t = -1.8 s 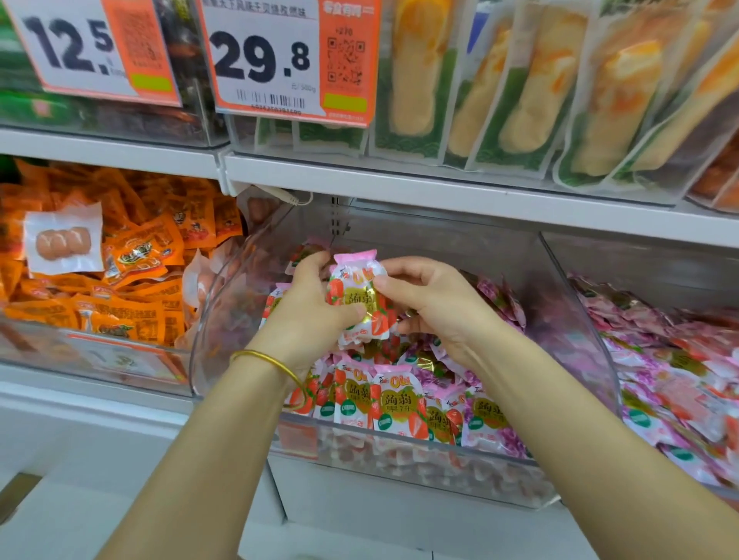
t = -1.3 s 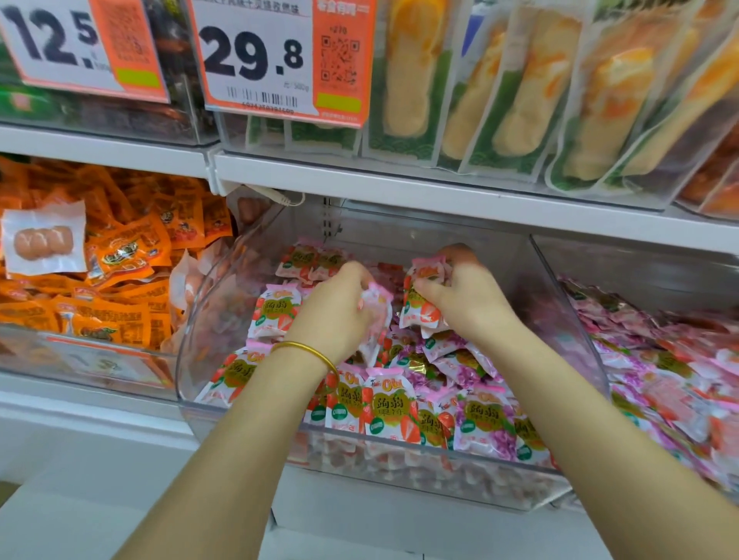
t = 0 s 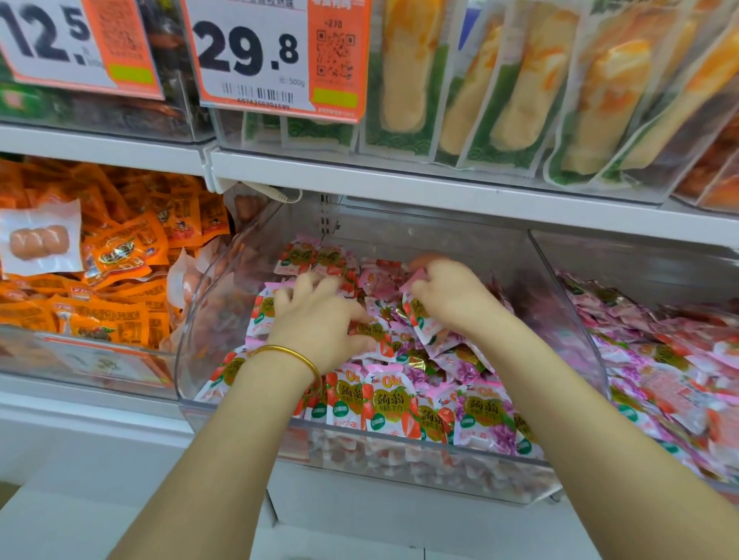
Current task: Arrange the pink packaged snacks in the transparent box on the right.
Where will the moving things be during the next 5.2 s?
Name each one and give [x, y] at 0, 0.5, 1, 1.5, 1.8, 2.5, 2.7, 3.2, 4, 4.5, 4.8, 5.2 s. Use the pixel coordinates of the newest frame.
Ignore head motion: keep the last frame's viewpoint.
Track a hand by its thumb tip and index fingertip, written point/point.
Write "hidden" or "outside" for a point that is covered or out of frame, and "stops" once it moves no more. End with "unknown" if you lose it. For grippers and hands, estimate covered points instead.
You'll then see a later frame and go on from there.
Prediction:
pink grape jelly pouch: hidden hidden hidden hidden hidden hidden hidden hidden [490, 279] [499, 267] [490, 277] [498, 264]
bunch of pink grape jelly pouches: hidden hidden hidden hidden hidden hidden hidden hidden [500, 314] [529, 291] [577, 274] [562, 308]
left hand: [381, 335]/[377, 309] [347, 288]/[350, 276] [386, 312]/[386, 301] [382, 318]/[384, 309] [382, 318]/[383, 310] [422, 328]/[428, 323] [431, 312]/[435, 299] [459, 305]/[444, 292] [477, 287]/[476, 262] [505, 290]/[506, 253] [511, 298]/[516, 267] [516, 278]/[517, 251]
right hand: [415, 276]/[411, 268] [354, 314]/[370, 304] [381, 312]/[390, 276] [428, 295]/[424, 279] [460, 282]/[457, 282] [486, 390]/[436, 326] [499, 363]/[448, 332] [583, 303]/[522, 287] [592, 307]/[537, 278] [540, 289]/[547, 257] [574, 285]/[593, 260] [548, 308]/[551, 300]

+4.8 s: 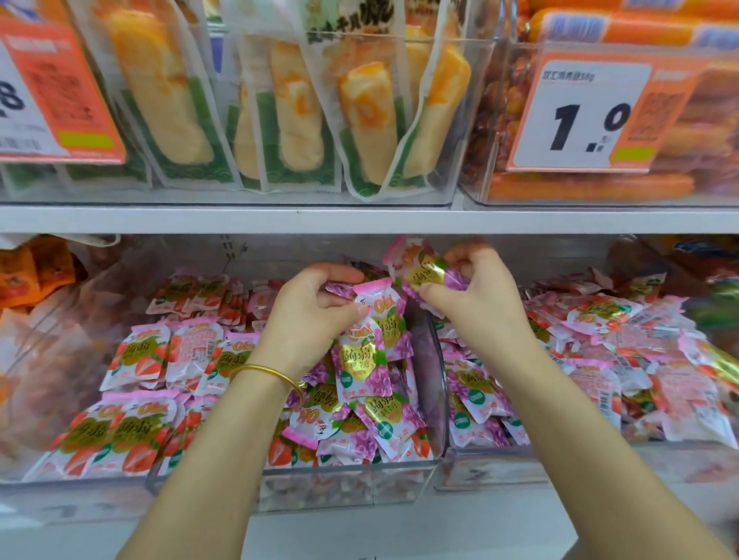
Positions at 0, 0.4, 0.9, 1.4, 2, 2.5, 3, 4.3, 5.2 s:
pink grape jelly pouch: [343, 289] [345, 275] [360, 287] [432, 287] hidden hidden hidden hidden hidden
bunch of pink grape jelly pouches: [423, 272] [404, 309] [440, 279] [572, 304] [615, 329] [599, 325] [627, 321] [532, 271] hidden
left hand: [368, 305]/[364, 275] [367, 286]/[359, 261] [342, 276]/[339, 268] [419, 294]/[432, 264] [536, 372]/[519, 363] [607, 443]/[551, 414] [531, 361]/[499, 318] [521, 310]/[512, 267] [526, 307]/[553, 272]
right hand: [421, 284]/[435, 258] [385, 313]/[390, 304] [437, 267]/[433, 270] [581, 289]/[567, 287] [599, 304]/[594, 323] [588, 297]/[581, 319] [625, 293]/[611, 314] [534, 265]/[538, 275] [558, 313]/[562, 304]

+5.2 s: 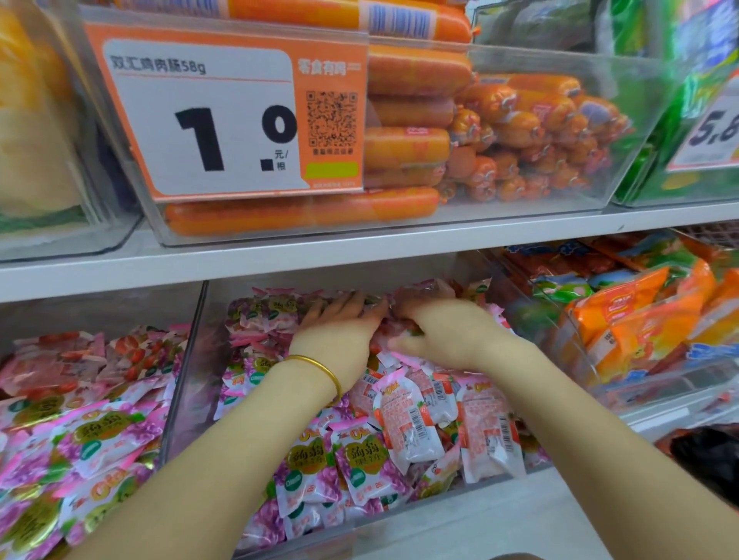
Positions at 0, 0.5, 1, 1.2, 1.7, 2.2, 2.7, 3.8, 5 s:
bunch of pink strawberry jelly pouches: hidden hidden hidden hidden [552, 430] [536, 410] [538, 365] [263, 461] [45, 349]
left hand: [361, 330]/[389, 287] [379, 346]/[407, 326] [367, 361]/[412, 349] [411, 324]/[419, 307] [447, 327]/[445, 304] [509, 396]/[481, 321] [492, 427]/[473, 345] outside/[206, 483] outside
right hand: [386, 335]/[400, 321] [424, 302]/[407, 295] [421, 308]/[445, 326] [428, 301]/[425, 302] [521, 313]/[479, 285] [518, 403]/[522, 354] [513, 348]/[554, 304] [243, 385]/[271, 368] [19, 332]/[62, 326]

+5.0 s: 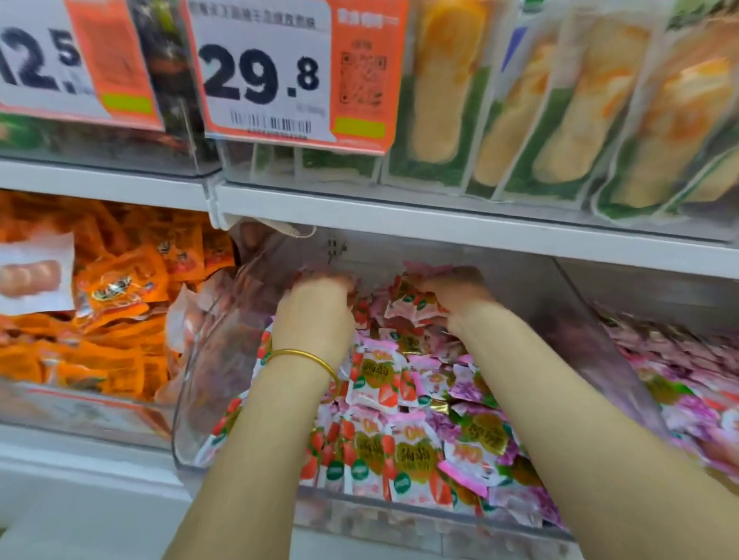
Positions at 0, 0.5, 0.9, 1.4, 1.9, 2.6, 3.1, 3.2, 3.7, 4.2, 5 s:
bunch of pink strawberry jelly pouches: [413, 298] [405, 289] [430, 294] [420, 317] [440, 322] [440, 322] hidden hidden hidden hidden hidden
pair of pink grape jelly pouches: hidden hidden hidden hidden [484, 375] [458, 374] [493, 328] [512, 331] [506, 327] [483, 337] outside
pink grape jelly pouch: hidden hidden hidden hidden hidden hidden hidden hidden [473, 336] [450, 320] [603, 336]
left hand: [334, 300]/[350, 285] [340, 317]/[348, 316] [345, 312]/[355, 306] [386, 328]/[382, 346] [402, 316]/[411, 321] [402, 348]/[417, 332] [460, 277]/[475, 334] [464, 301]/[474, 330] [470, 315]/[491, 310] [474, 330]/[483, 304] [627, 359]/[615, 331]
right hand: [404, 280]/[415, 283] [395, 279]/[410, 274] [420, 275]/[417, 276] [431, 317]/[421, 308] [503, 342]/[473, 328] [479, 376]/[464, 358] [485, 325]/[481, 308] [499, 318]/[498, 301] [507, 328]/[511, 295] [514, 347]/[520, 290] outside

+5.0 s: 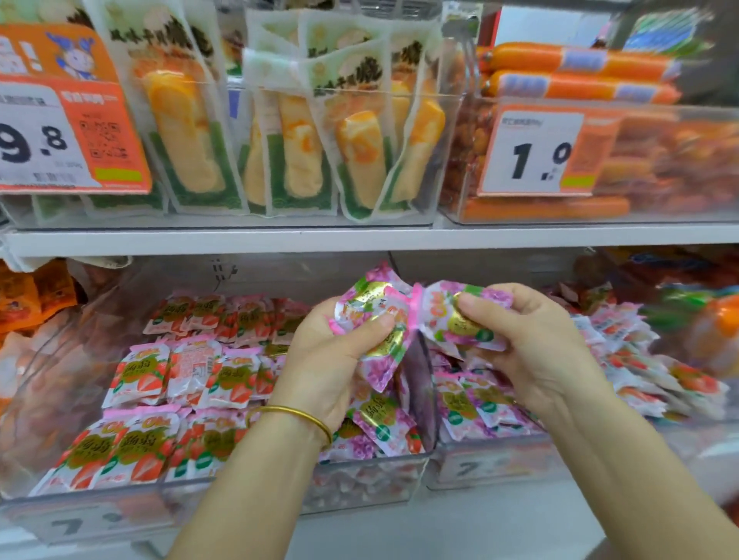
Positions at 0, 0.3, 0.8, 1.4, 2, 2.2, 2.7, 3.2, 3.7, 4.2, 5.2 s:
pair of pink grape jelly pouches: [462, 315] [519, 313] [526, 320] [565, 323] [525, 325] [489, 314] [475, 317] [440, 337] hidden hidden hidden
pink grape jelly pouch: [372, 306] [450, 293] [485, 298] [507, 399] stops
pair of pink strawberry jelly pouches: hidden hidden hidden hidden hidden hidden hidden hidden hidden [536, 370] [527, 316]
left hand: [394, 320]/[389, 301] [472, 306]/[459, 292] [472, 289]/[479, 297] [501, 379]/[501, 361] [425, 313]/[431, 294] [424, 318]/[431, 293] [426, 315]/[434, 286] [423, 307]/[426, 294] [493, 329]/[499, 321] [495, 325]/[500, 324] [520, 294]/[521, 304]
right hand: [461, 307]/[473, 299] [522, 299]/[515, 290] [532, 306]/[537, 313] [569, 305]/[562, 304] [534, 297]/[530, 292] [492, 289]/[497, 290] [477, 299]/[476, 294] [428, 333]/[421, 332] [500, 362]/[498, 331] [528, 390]/[524, 351] [510, 337]/[510, 301]

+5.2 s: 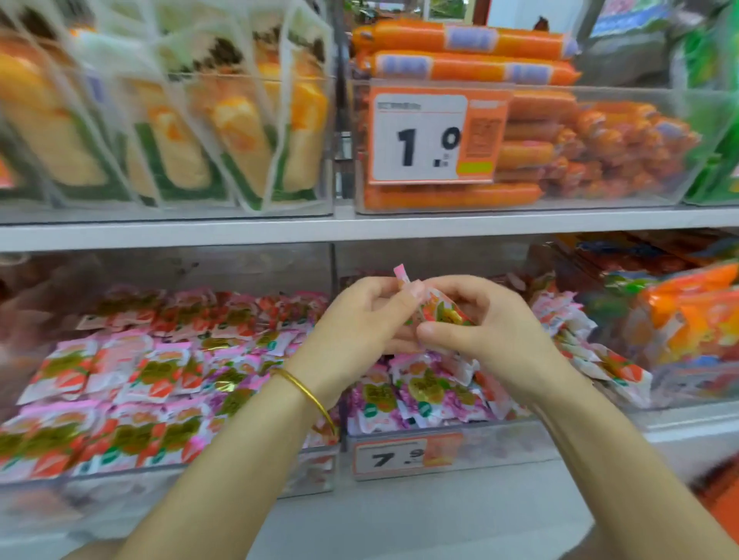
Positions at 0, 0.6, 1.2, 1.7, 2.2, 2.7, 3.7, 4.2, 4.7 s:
pair of pink strawberry jelly pouches: [433, 307] [218, 329] [231, 310] [229, 345] [214, 357] [217, 364] hidden hidden hidden
pink grape jelly pouch: hidden hidden hidden hidden hidden hidden [213, 336] [227, 344] [194, 340]
pink grape jelly pouch: hidden [310, 407] [310, 407] [310, 407] [310, 407] [310, 407] [310, 407] [308, 400] [271, 408]
left hand: [423, 285]/[433, 295] [192, 319]/[211, 316] [158, 323]/[172, 309] [178, 348]/[187, 338] [179, 343]/[192, 338] [205, 360]/[227, 349] [209, 333]/[219, 327] [207, 350]/[209, 333] [188, 342]/[184, 349]
right hand: [415, 328]/[415, 292] [203, 319]/[196, 311] [226, 294]/[235, 298] [221, 329]/[229, 317] [216, 369]/[219, 348] [222, 394]/[228, 358] [219, 341]/[217, 308] [271, 397]/[266, 360] [225, 409]/[232, 375]

